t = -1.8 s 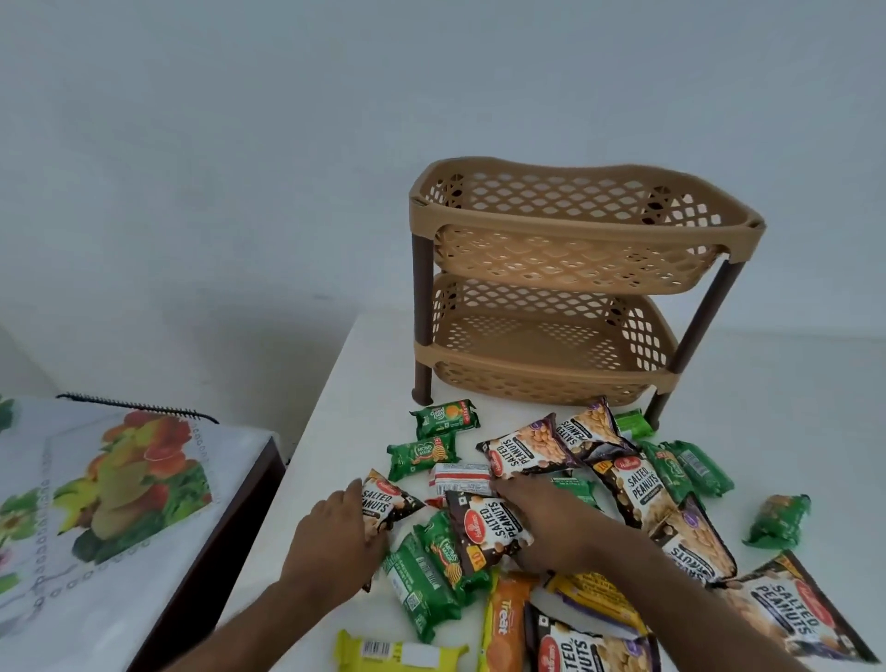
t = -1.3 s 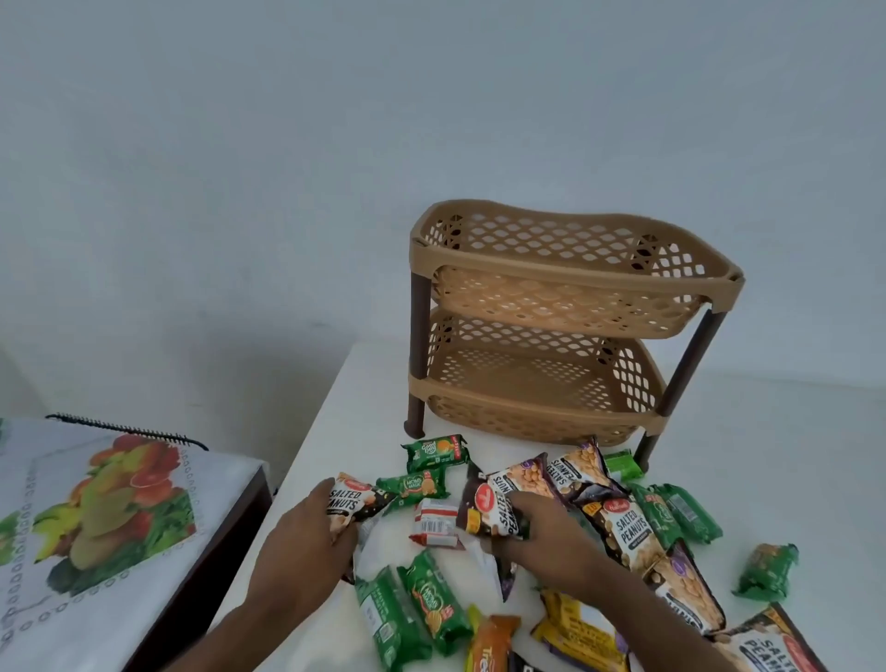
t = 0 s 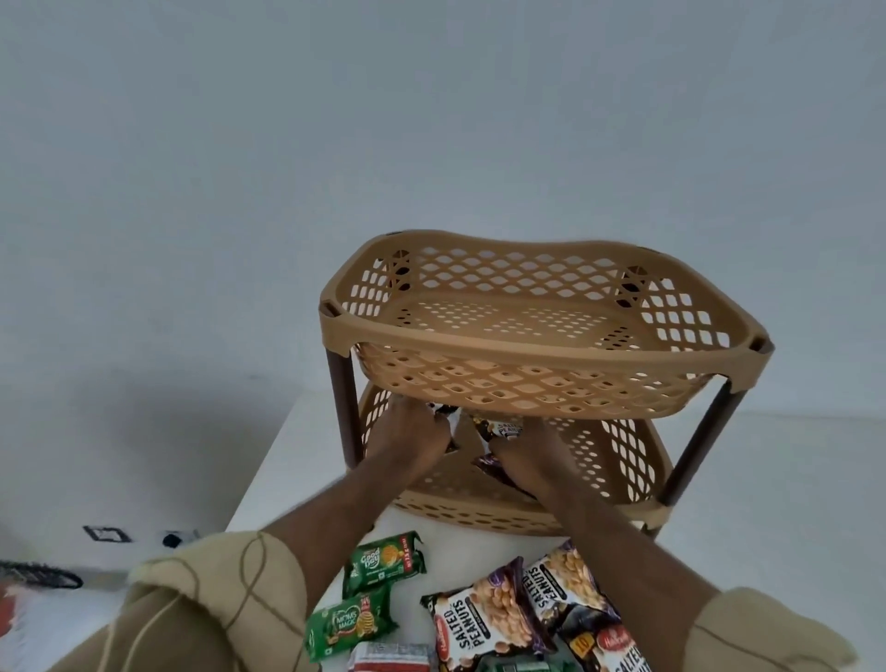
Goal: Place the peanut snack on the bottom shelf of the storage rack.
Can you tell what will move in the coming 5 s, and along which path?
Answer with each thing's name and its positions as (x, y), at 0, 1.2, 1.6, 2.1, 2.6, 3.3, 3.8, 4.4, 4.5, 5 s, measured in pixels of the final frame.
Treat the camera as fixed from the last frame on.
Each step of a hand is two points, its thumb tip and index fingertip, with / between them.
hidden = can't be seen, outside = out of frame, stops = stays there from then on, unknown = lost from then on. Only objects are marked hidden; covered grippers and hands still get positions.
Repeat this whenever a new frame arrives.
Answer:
salted peanuts packet: (443, 420) (441, 466) (427, 458) (419, 457) stops
salted peanuts packet: (498, 446) (471, 469) stops
green biscuit packet: (349, 622) (349, 622) (349, 622) (368, 614) (323, 638) (321, 616) (415, 528) (521, 463) (522, 460) (523, 475)
green biscuit packet: outside outside outside outside outside outside (526, 592) (578, 487) (573, 474) (561, 478)
left hand: (435, 418)/(426, 382) (416, 455)/(426, 433) (433, 468)/(437, 439) (343, 624)/(373, 588) (320, 663)/(320, 611) (342, 652)/(320, 590) (433, 543)/(425, 521) (549, 461)/(523, 446) (550, 450)/(524, 436) (535, 475)/(534, 442)
right hand: (496, 443)/(509, 440) (478, 477)/(470, 441) (484, 469)/(480, 438) (470, 577)/(464, 538) outside outside (524, 597)/(534, 527) (577, 477)/(590, 445) (574, 465)/(583, 435) (577, 475)/(561, 456)

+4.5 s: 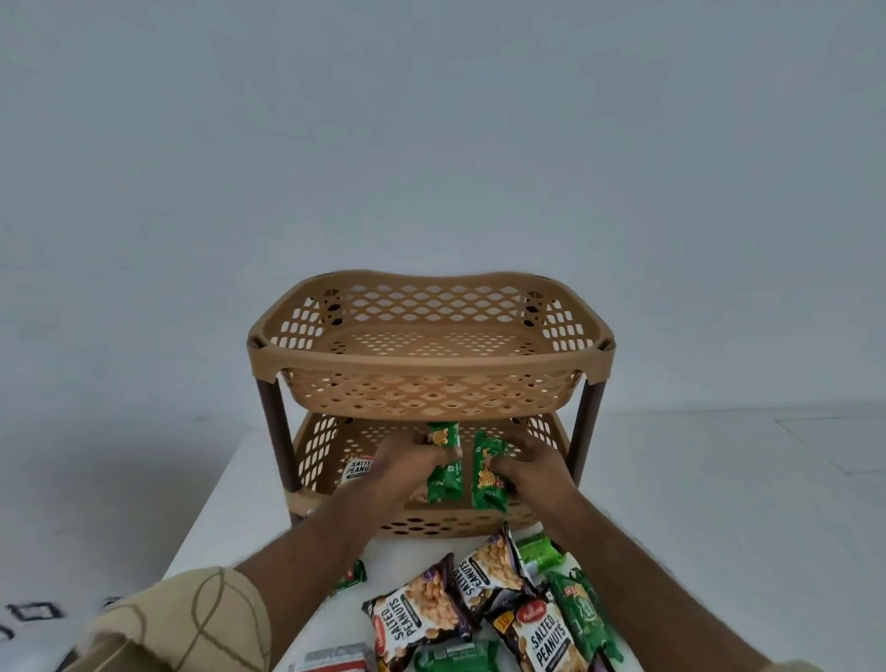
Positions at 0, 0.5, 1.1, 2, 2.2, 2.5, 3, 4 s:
green biscuit packet: (444, 463) (456, 482) stops
red and white snack packet: (335, 660) (335, 660) (335, 660) (335, 660) (351, 671) (343, 666) (324, 628) (382, 481)
green biscuit packet: (457, 658) (457, 658) (457, 658) (457, 658) (457, 658) (449, 669) (439, 659) (488, 464)
left hand: (465, 451)/(444, 441) (464, 480)/(464, 451) (464, 463)/(459, 450) (361, 632)/(370, 597) outside/(351, 631) outside/(334, 630) (326, 662)/(308, 592) (390, 490)/(365, 451)
right hand: (486, 461)/(496, 436) (501, 476)/(489, 461) (500, 461)/(490, 461) (476, 544)/(464, 529) (469, 603)/(462, 595) (478, 664)/(456, 634) outside/(454, 635) (488, 470)/(517, 482)

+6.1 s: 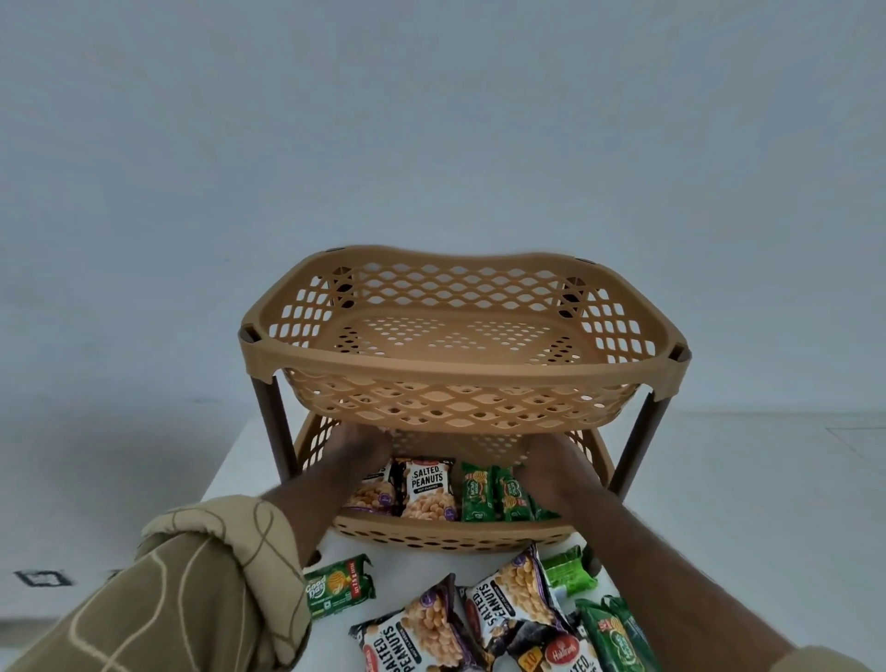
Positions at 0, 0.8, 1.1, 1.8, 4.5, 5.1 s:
green biscuit packet: (543, 504) (540, 477) stops
green biscuit packet: (336, 585) (349, 583) (350, 579) (326, 624) (428, 450) (424, 444)
salted peanuts packet: (415, 636) (415, 636) (415, 636) (398, 668) (446, 445) (444, 444)
left hand: (385, 428)/(382, 429) (353, 611)/(361, 558) (349, 641)/(347, 554) (317, 670)/(315, 598) (468, 455)/(454, 464) (406, 458)/(419, 437)
right hand: (523, 466)/(516, 450) (548, 551)/(539, 546) (523, 607)/(510, 579) (430, 664)/(376, 602) (441, 445)/(453, 454) (448, 453)/(438, 436)

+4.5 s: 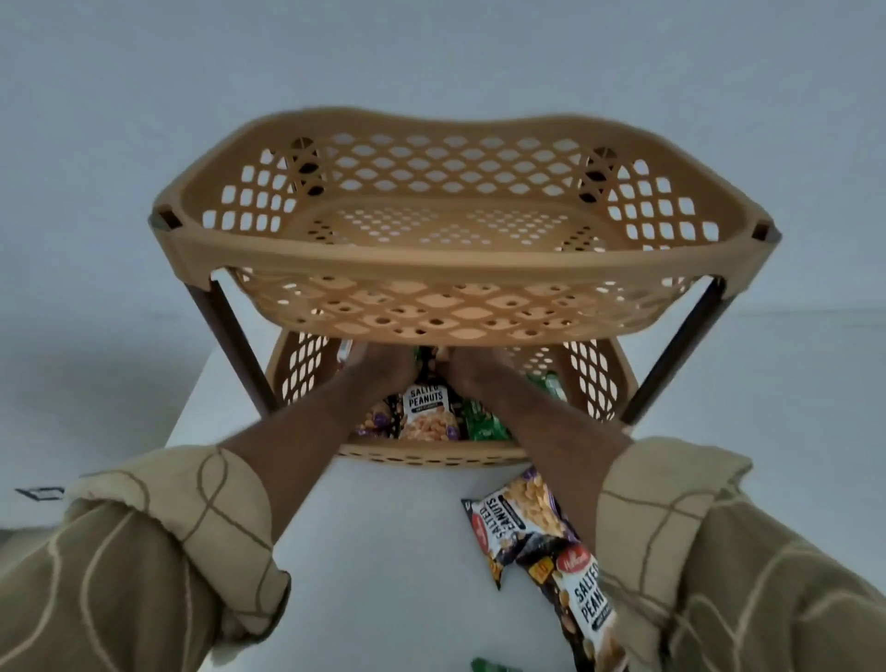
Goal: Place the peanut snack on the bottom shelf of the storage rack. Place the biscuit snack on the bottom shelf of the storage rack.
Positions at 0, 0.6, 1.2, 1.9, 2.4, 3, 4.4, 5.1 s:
green biscuit packet: (424, 363) (420, 357) (403, 349) stops
orange Treat biscuit packet: hidden hidden outside outside (377, 640) (347, 558) (425, 430) (476, 371)
yellow and purple snack packet: hidden hidden outside outside outside (450, 611) (536, 484) (553, 367)
left hand: (468, 367)/(453, 377) (400, 373)/(414, 349) (416, 411)/(402, 383) outside outside/(389, 651) (369, 667)/(332, 573) (438, 493)/(443, 458) (500, 347)/(504, 356)
right hand: (439, 358)/(453, 366) (447, 367)/(435, 348) (480, 412)/(467, 368) outside/(485, 630) outside outside/(421, 657) (537, 529)/(547, 476) (550, 389)/(570, 378)

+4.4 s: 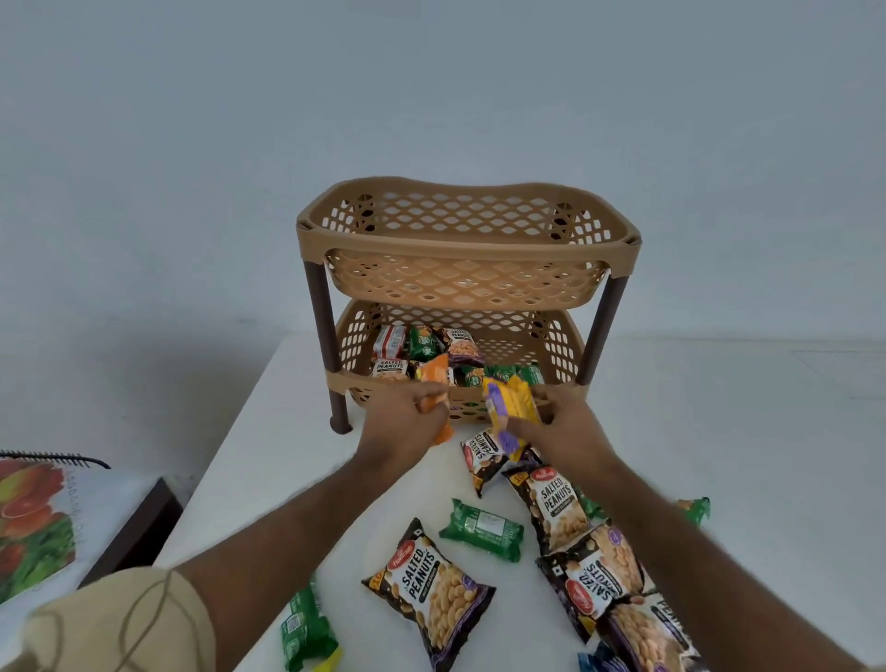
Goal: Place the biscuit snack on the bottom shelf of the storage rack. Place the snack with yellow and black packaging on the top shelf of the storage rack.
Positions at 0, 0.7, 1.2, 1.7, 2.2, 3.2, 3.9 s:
orange Treat biscuit packet: (436, 392) (477, 361) (499, 343) (495, 354) (495, 352) (486, 348) (486, 348)
yellow and purple snack packet: (509, 412) (528, 346) (516, 344) stops
left hand: (442, 399)/(446, 381) (492, 336)/(494, 339) (500, 347)/(496, 350) (504, 363)/(495, 353) (490, 364)/(489, 351) (389, 454)/(397, 429) outside/(263, 658)
right hand: (504, 422)/(514, 398) (522, 353)/(538, 350) (524, 349)/(516, 322) (534, 336)/(538, 333) (527, 357)/(522, 355) (487, 435)/(485, 416) (418, 603)/(412, 524)

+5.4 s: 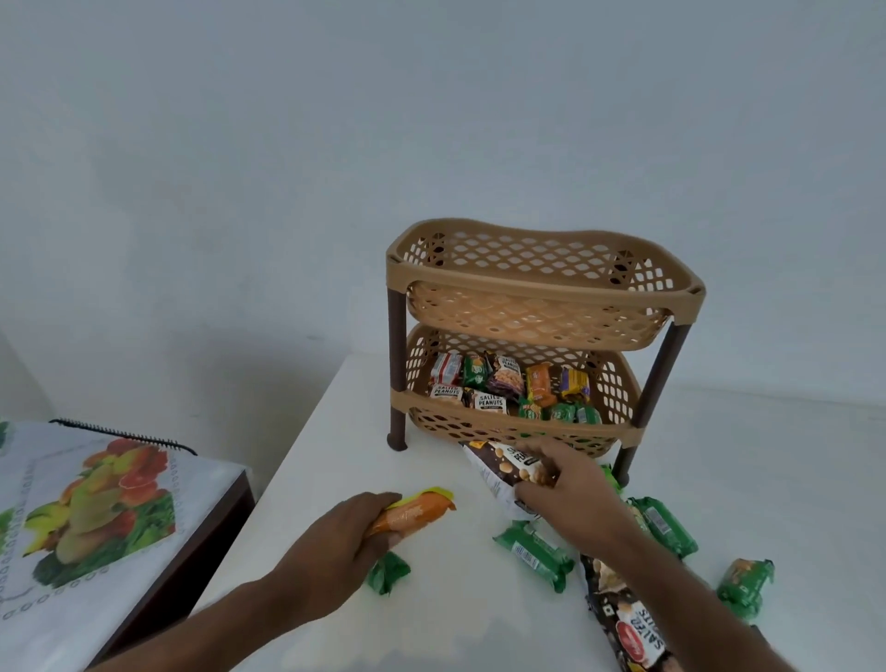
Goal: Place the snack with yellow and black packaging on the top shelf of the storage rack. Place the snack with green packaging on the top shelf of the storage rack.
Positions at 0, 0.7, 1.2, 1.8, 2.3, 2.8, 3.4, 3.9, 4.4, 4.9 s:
yellow and orange biscuit packet: (411, 514) (476, 181) (469, 242) (472, 284) (468, 282) (446, 302) stops
salted peanuts packet: (508, 471) (566, 224) (512, 287) (496, 300) (488, 298) (492, 311) stops
green biscuit packet: (386, 569) (386, 569) (386, 569) (386, 569) (386, 569) (386, 569) (386, 569) (379, 568) (387, 520) (543, 276)
green biscuit packet: (536, 553) (536, 553) (536, 553) (536, 553) (536, 553) (536, 553) (536, 553) (526, 546) (508, 516) (583, 347)
left hand: (396, 531)/(406, 497) (474, 214)/(458, 185) (465, 247)/(458, 246) (455, 278)/(446, 278) (454, 279)/(447, 280) (467, 223)/(463, 243) (459, 441)/(467, 436) (338, 567)/(388, 540) (394, 542)/(388, 508) (506, 327)/(499, 294)
right hand: (516, 489)/(508, 449) (581, 206)/(580, 192) (513, 267)/(527, 268) (512, 287)/(510, 290) (504, 287)/(503, 288) (574, 243)/(574, 255) (639, 400)/(639, 412) (536, 551)/(529, 520) (518, 543)/(507, 482) (565, 373)/(579, 296)

